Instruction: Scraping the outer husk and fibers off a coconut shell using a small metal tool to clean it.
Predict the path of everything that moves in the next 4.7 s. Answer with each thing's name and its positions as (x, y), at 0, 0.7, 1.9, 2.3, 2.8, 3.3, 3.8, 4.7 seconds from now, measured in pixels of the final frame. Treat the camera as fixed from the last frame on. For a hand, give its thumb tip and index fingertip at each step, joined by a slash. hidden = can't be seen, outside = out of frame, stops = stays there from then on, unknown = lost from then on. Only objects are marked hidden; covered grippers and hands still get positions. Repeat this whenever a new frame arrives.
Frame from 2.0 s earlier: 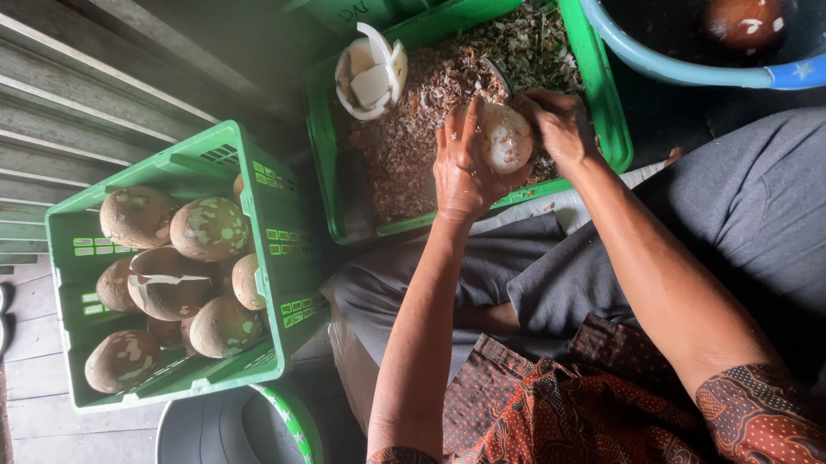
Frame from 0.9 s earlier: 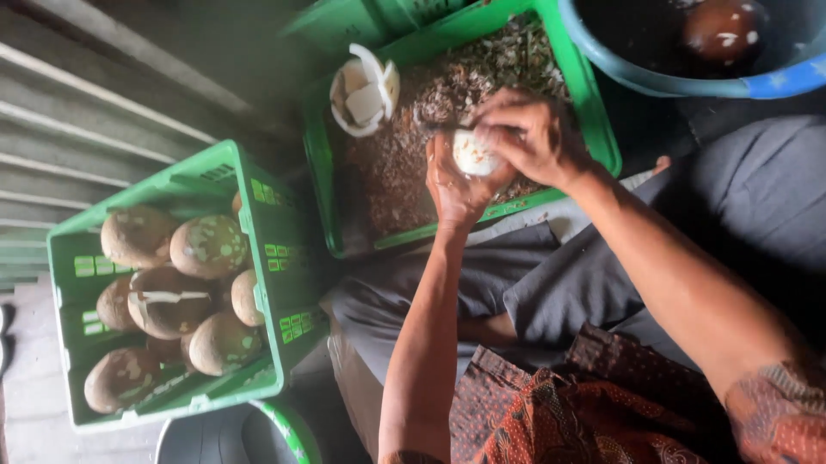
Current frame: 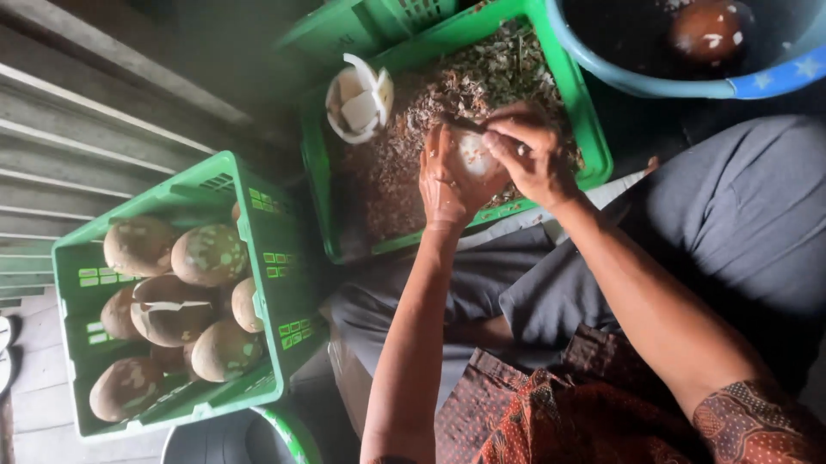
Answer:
white peeled coconut: (476, 156) (476, 146) (483, 152) (486, 161) (512, 128) outside outside outside
small metal scraping tool: (475, 128) (469, 137) hidden (508, 128) (498, 130) (488, 132) stops
left hand: (506, 167)/(453, 116) (503, 167)/(448, 116) (505, 175)/(445, 119) (514, 199)/(457, 117) (526, 163)/(456, 89) (624, 59)/(624, 35) (641, 69)/(630, 69) (563, 51)/(558, 0)
right hand: (481, 133)/(483, 127) (469, 143)/(470, 138) (484, 137)/(482, 128) (510, 134)/(503, 130) (488, 144)/(496, 82) (627, 8)/outside outside (600, 17)/outside

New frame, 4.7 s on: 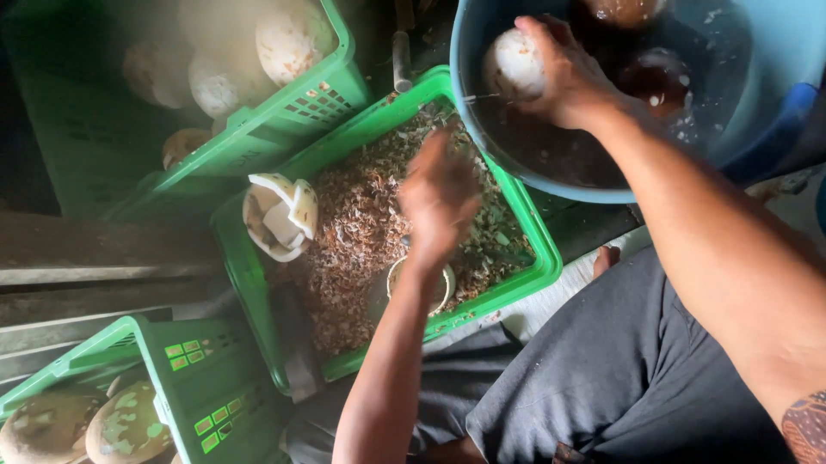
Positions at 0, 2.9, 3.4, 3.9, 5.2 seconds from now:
white peeled coconut: (519, 67) (194, 108) (167, 120) (167, 120) hidden
left hand: (470, 172)/(452, 125) (251, 265)/(246, 253) (254, 266)/(242, 257) (264, 260)/(257, 249) (211, 455)/(160, 448)
right hand: (505, 112)/(521, 17) (256, 95)/(288, 67) unknown

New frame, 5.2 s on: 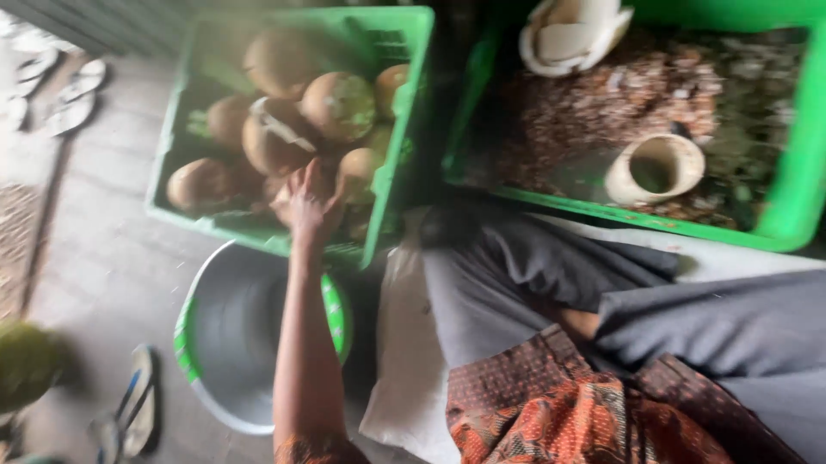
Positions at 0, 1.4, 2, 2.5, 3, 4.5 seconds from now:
left hand: (345, 192)/(320, 155) (345, 177)/(329, 165) stops
right hand: (780, 77)/(791, 76) outside outside outside outside outside

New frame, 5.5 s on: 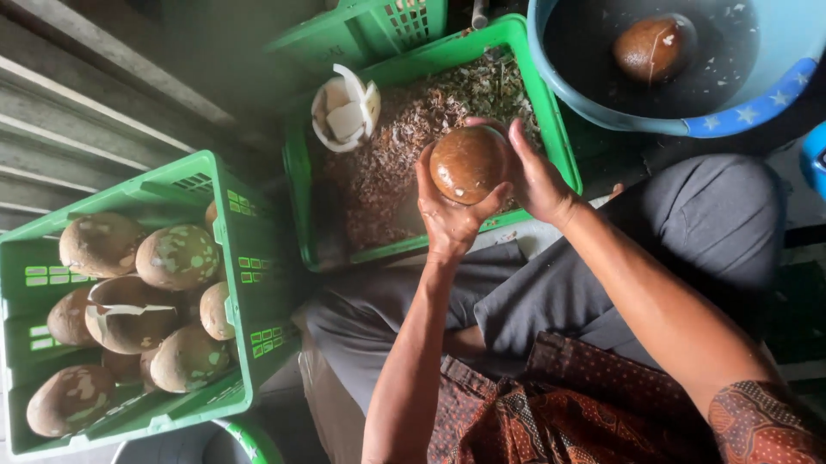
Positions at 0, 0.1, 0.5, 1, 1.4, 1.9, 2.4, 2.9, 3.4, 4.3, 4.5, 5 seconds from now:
wet brown coconut with white spots: (469, 164) (464, 165) (451, 181) (423, 188) (425, 183) (426, 182) (421, 188) (423, 183) (430, 182) stops
small metal scraping tool: hidden hidden hidden (512, 154) (474, 146) (442, 149) (448, 146) (448, 146) (392, 167) (407, 161) (405, 147) (421, 145)
left hand: (510, 190)/(433, 137) (500, 189)/(423, 141) (480, 208)/(421, 156) (447, 216)/(401, 156) (453, 212)/(395, 148) (462, 200)/(393, 155) (436, 235)/(374, 188) (456, 212)/(385, 151) (462, 197)/(407, 154) stops
right hand: (509, 119)/(466, 113) (504, 120)/(469, 116) (540, 179)/(541, 173) (528, 175)/(524, 157) (483, 157)/(490, 137) (444, 165)/(440, 147) (458, 162)/(457, 153) (457, 159)/(457, 152) (411, 167)/(410, 165) (407, 163)/(409, 162) (415, 151)/(414, 149) (423, 154)/(424, 154)

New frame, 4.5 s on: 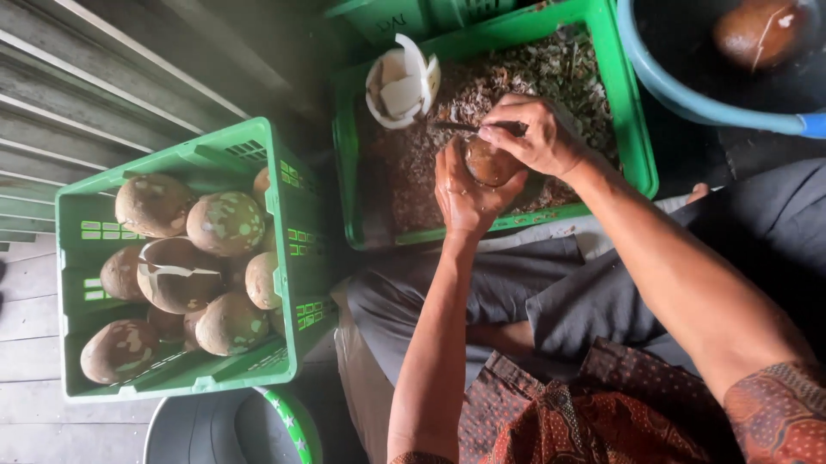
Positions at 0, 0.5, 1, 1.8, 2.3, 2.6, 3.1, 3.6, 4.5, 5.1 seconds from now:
wet brown coconut with white spots: (492, 160) (493, 163) (492, 165) (465, 176) (461, 183) (465, 169) (467, 164) (468, 166) (471, 161) (479, 161)
small metal scraping tool: (472, 128) (489, 127) (507, 131) (430, 178) (422, 188) (443, 149) (467, 128) (491, 133) (478, 131) (522, 127)
left hand: (521, 177)/(461, 135) (523, 179)/(464, 141) (518, 188)/(469, 139) (502, 179)/(453, 144) (490, 186)/(458, 160) (501, 188)/(452, 159) (501, 181)/(447, 144) (497, 175)/(448, 146) (501, 185)/(449, 141) (506, 195)/(443, 110)
right hand: (482, 133)/(480, 131) (490, 137)/(490, 137) (502, 129)/(499, 123) (450, 171)/(449, 170) (432, 184)/(433, 179) (457, 153)/(458, 148) (471, 138)/(471, 133) (489, 139)/(490, 134) (478, 140)/(475, 139) (510, 131)/(512, 124)

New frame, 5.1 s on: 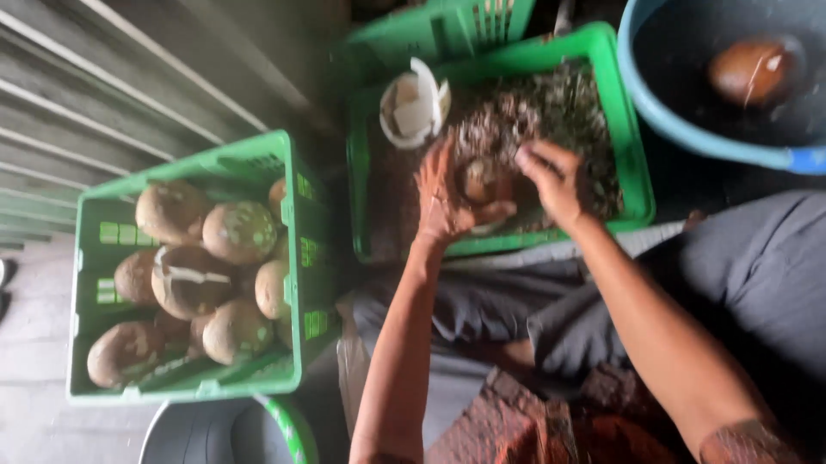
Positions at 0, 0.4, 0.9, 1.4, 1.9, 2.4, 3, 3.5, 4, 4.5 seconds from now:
small metal scraping tool: (527, 152) (473, 157) (503, 144) (507, 142) (510, 140) (468, 162) (487, 145) (511, 144) (532, 128) (479, 148)
left hand: (511, 215)/(453, 134) (510, 210)/(463, 153) (513, 204)/(450, 162) (516, 203)/(449, 164) (516, 213)/(452, 174) (509, 199)/(461, 169) (516, 213)/(464, 160) (517, 213)/(465, 160) (519, 219)/(480, 153) (524, 206)/(469, 159)
right hand: (515, 156)/(517, 149) (476, 164)/(477, 165) (500, 148)/(499, 145) (464, 168)/(460, 168) (512, 150)/(509, 153) (475, 165)/(474, 162) (492, 149)/(491, 148) (499, 146)/(499, 150) (531, 135)/(533, 138) (489, 154)/(485, 151)

